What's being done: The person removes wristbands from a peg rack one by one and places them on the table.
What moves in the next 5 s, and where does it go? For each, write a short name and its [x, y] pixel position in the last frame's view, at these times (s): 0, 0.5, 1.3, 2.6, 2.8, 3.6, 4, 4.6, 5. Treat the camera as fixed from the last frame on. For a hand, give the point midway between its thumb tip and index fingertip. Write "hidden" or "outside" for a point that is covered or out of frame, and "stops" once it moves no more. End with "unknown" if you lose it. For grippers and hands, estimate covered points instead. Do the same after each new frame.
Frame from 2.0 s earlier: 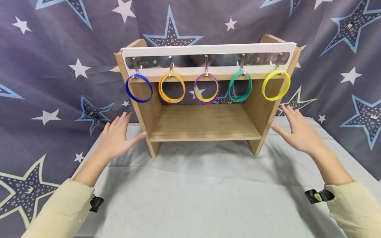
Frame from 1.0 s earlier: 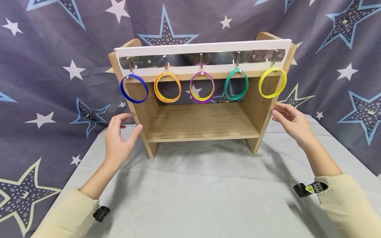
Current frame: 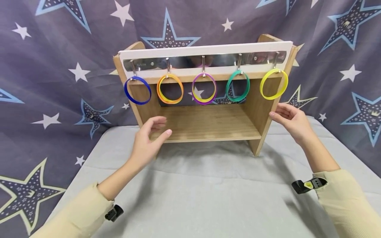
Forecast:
yellow wristband: [274, 84] [274, 84] [274, 84] [274, 84] [274, 84] [277, 85] [282, 84] [289, 84] [290, 100]
left hand: [166, 125] [186, 125] [219, 122] [256, 90] [258, 89] [263, 89] [268, 85] [271, 84] [270, 100]

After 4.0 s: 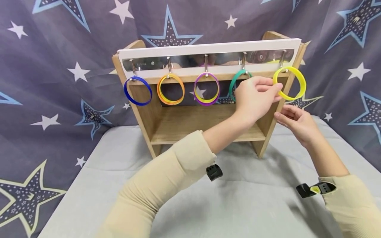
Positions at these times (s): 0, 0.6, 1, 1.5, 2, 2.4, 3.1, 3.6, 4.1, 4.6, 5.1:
yellow wristband: [289, 83] [296, 84] [298, 101] [279, 130] [268, 150] [265, 161] [262, 167] [261, 172] stops
left hand: [274, 85] [277, 84] [276, 101] [262, 126] [253, 147] [252, 158] [249, 165] [249, 170] [251, 170] [246, 169] [238, 163]

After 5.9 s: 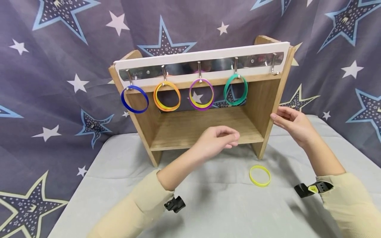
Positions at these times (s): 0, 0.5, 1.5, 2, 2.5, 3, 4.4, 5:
green wristband: [236, 90] [236, 90] [236, 90] [236, 90] [239, 90] [244, 90] [259, 125] [253, 142]
left hand: [235, 136] [224, 109] [217, 96] [223, 93] [229, 92] [230, 91] [245, 122] [240, 138]

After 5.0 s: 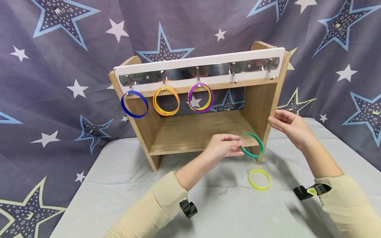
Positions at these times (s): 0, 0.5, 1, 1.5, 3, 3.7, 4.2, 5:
green wristband: [252, 145] [249, 158] [247, 167] [243, 173] [237, 183] stops
left hand: [238, 141] [237, 153] [235, 162] [232, 169] [226, 179] [215, 166] [205, 147] [190, 113]

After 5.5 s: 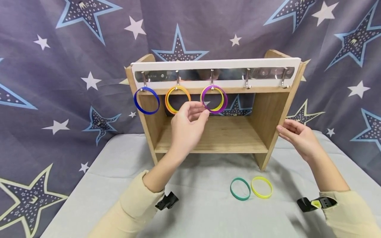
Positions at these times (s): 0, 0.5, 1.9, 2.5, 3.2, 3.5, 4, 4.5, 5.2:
purple wristband: [214, 99] [217, 100] [228, 109] [231, 130] [229, 148] [229, 158] [223, 171] [220, 177] [221, 189]
left hand: [203, 108] [205, 104] [211, 107] [216, 125] [218, 141] [219, 150] [214, 162] [210, 168] [212, 181]

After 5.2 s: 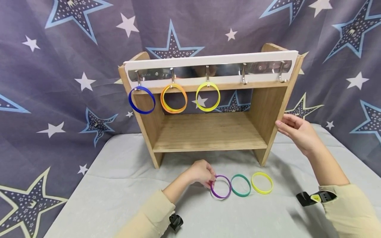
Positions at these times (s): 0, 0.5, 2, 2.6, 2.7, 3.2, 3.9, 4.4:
left hand: [212, 179] [212, 180] [208, 147] [203, 124] [200, 119] [197, 104] [201, 98] [199, 95]

